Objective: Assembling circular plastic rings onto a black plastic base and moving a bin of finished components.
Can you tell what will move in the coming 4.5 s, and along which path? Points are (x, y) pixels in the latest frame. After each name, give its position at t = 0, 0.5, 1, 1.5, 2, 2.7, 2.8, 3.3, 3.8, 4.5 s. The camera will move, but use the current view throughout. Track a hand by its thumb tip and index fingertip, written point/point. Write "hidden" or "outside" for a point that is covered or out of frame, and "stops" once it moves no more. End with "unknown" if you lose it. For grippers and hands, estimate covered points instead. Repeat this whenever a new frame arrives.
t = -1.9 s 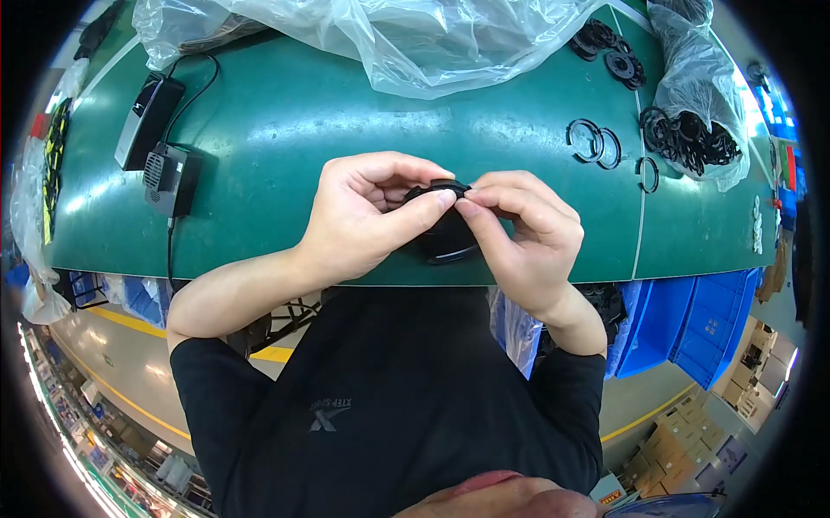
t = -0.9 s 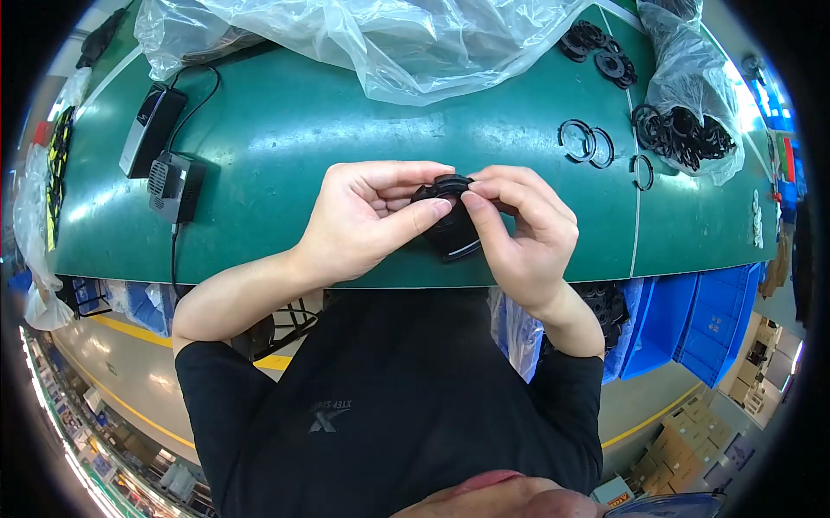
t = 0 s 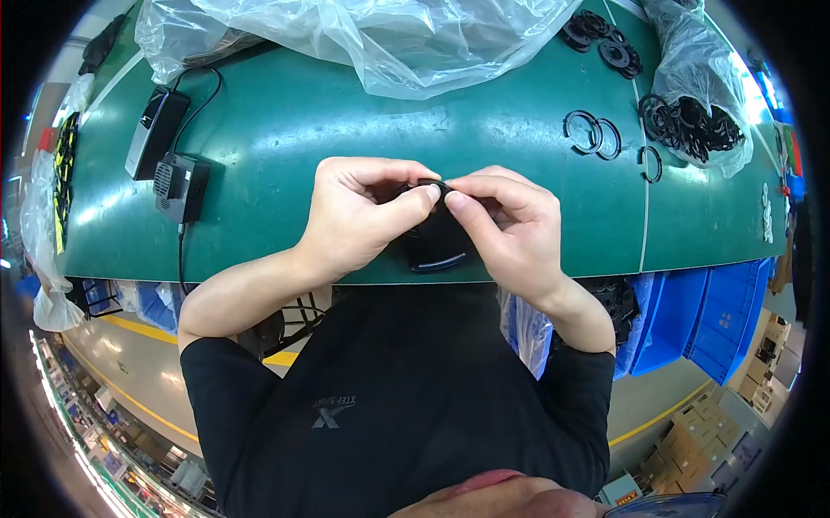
black plastic base with ring: (436, 229) (466, 219) (468, 217) (471, 224) (464, 236) (562, 302) (585, 305) hidden hidden hidden
left hand: (431, 188)/(438, 181) (450, 206)/(468, 184) (454, 197)/(474, 187) (452, 199)/(476, 197) (453, 199)/(465, 211) (416, 168)/(444, 167) (415, 165)/(442, 164) (402, 154)/(428, 148) (397, 153)/(419, 144) (392, 159)/(412, 145)
right hand: (454, 199)/(449, 190) (493, 178)/(485, 170) (473, 202)/(464, 184) (481, 208)/(473, 185) (492, 195)/(480, 185) (576, 292)/(572, 283) (599, 299)/(596, 293) (584, 304)/(602, 306) (595, 345)/(605, 339) (589, 320)/(604, 319)

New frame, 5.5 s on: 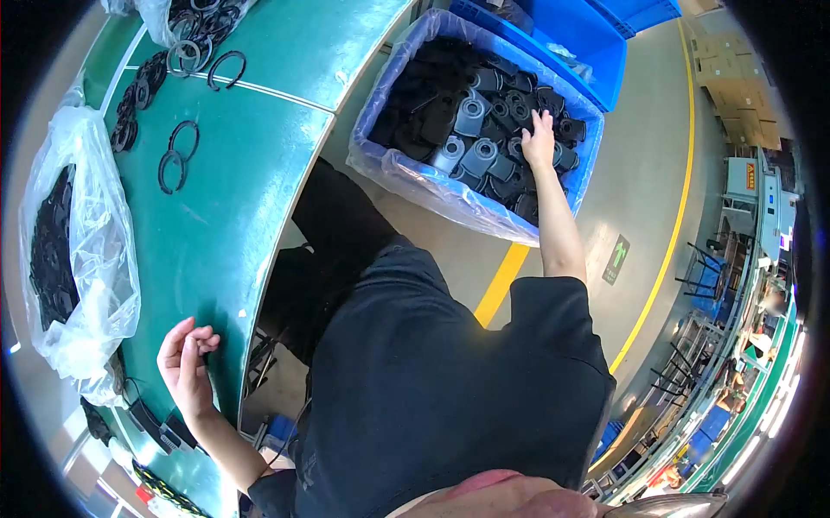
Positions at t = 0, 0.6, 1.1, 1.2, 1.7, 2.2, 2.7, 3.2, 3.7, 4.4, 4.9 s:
left hand: (189, 339)/(189, 319) (301, 379)/(300, 344) (331, 299)/(322, 260) (343, 272)/(337, 235) (374, 140)/(371, 123) (354, 175)/(355, 162) (345, 178)/(346, 164) (383, 139)/(384, 121) (382, 157)/(387, 144) (376, 96)/(362, 85) (381, 95)/(378, 90)
right hand: (526, 130)/(533, 111) (427, 119)/(446, 94) (464, 127)/(474, 106) (471, 127)/(484, 107) (391, 108)/(399, 79) (387, 102)/(397, 73) (403, 111)/(404, 105) (465, 109)/(483, 94) (495, 140)/(512, 123) (572, 182)/(565, 182) (570, 191)/(568, 192)

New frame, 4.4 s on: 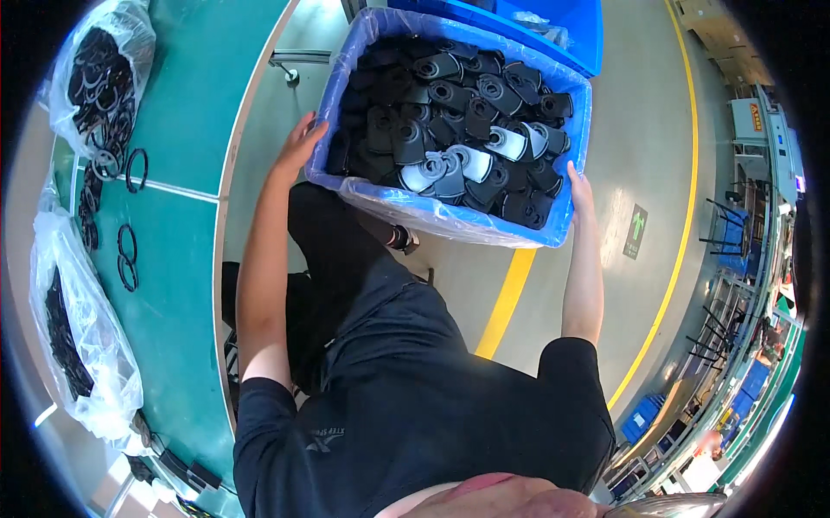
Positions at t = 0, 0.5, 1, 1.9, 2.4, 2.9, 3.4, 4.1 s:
blue bin full of black parts: (450, 127) (454, 131) (476, 170) (506, 209) (509, 211) (516, 302) (493, 359) (487, 336)
left hand: (323, 121)/(311, 110) (335, 115)/(333, 110) (363, 122)/(364, 115) (424, 148)/(422, 137) (425, 142)/(427, 132) (509, 225)/(520, 211) (507, 285)/(519, 281) (506, 265)/(513, 260)
right hand: (568, 163)/(561, 163) (567, 175)/(566, 174) (578, 244)/(576, 241) (580, 294)/(578, 293) (572, 304)/(568, 302) (528, 400)/(526, 393) (478, 439)/(476, 434) (468, 412)/(467, 405)

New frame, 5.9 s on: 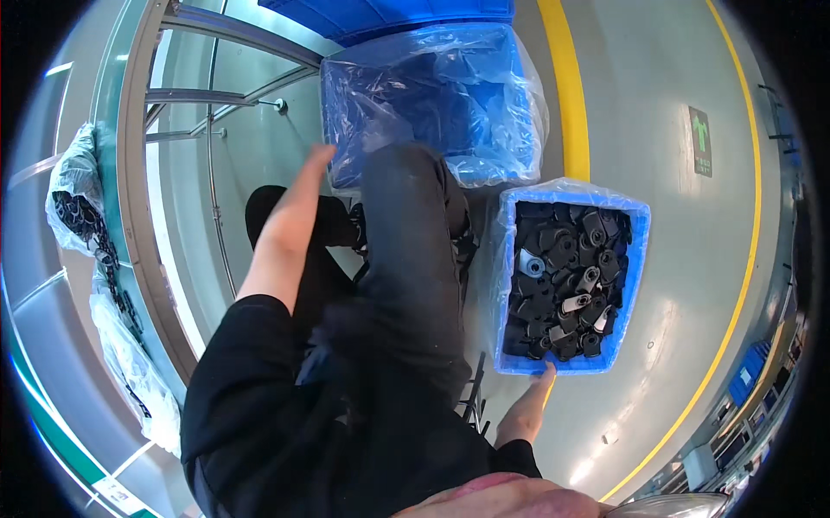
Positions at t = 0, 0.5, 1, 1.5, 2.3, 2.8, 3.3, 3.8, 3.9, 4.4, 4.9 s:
blue bin full of black parts: (568, 280) (570, 285) (570, 287) (562, 278) (545, 227) (545, 227) (545, 227) (545, 227) (545, 227) (545, 227) hidden
empty blue bin with plastic liner: (432, 106) (439, 110) (442, 103) (458, 94) (494, 170) (592, 304) (581, 337) (581, 329) (582, 330) (582, 341) (592, 342)
left hand: (332, 146)/(324, 145) (348, 159)/(341, 156) (342, 144)/(341, 142) (342, 124)/(347, 120) (286, 160)/(301, 110) (543, 209)/(551, 193) (560, 255)/(566, 241) (577, 233)/(576, 220) (575, 234)/(574, 220) (577, 177)/(572, 184) (553, 215)/(549, 213)
right hand: (548, 333)/(549, 329) (539, 349)/(542, 350) (530, 347)/(539, 352) (512, 328)/(530, 335) (644, 301)/(650, 286) (571, 435)/(582, 425) (541, 444)/(545, 438) (546, 436)/(547, 431) (546, 435)/(548, 428) (544, 442)/(547, 434) (545, 443)/(549, 434)

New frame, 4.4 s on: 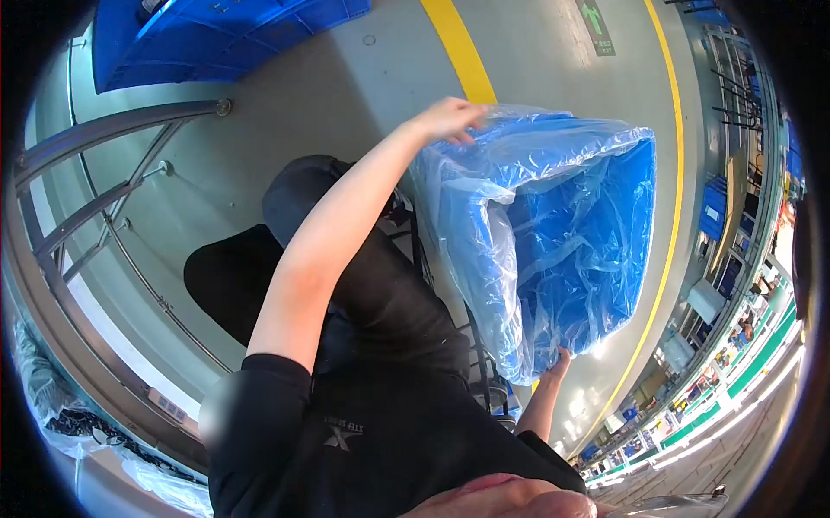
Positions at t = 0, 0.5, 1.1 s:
left hand: (494, 117)/(488, 122) (474, 151)/(469, 149) (455, 153)/(456, 153)

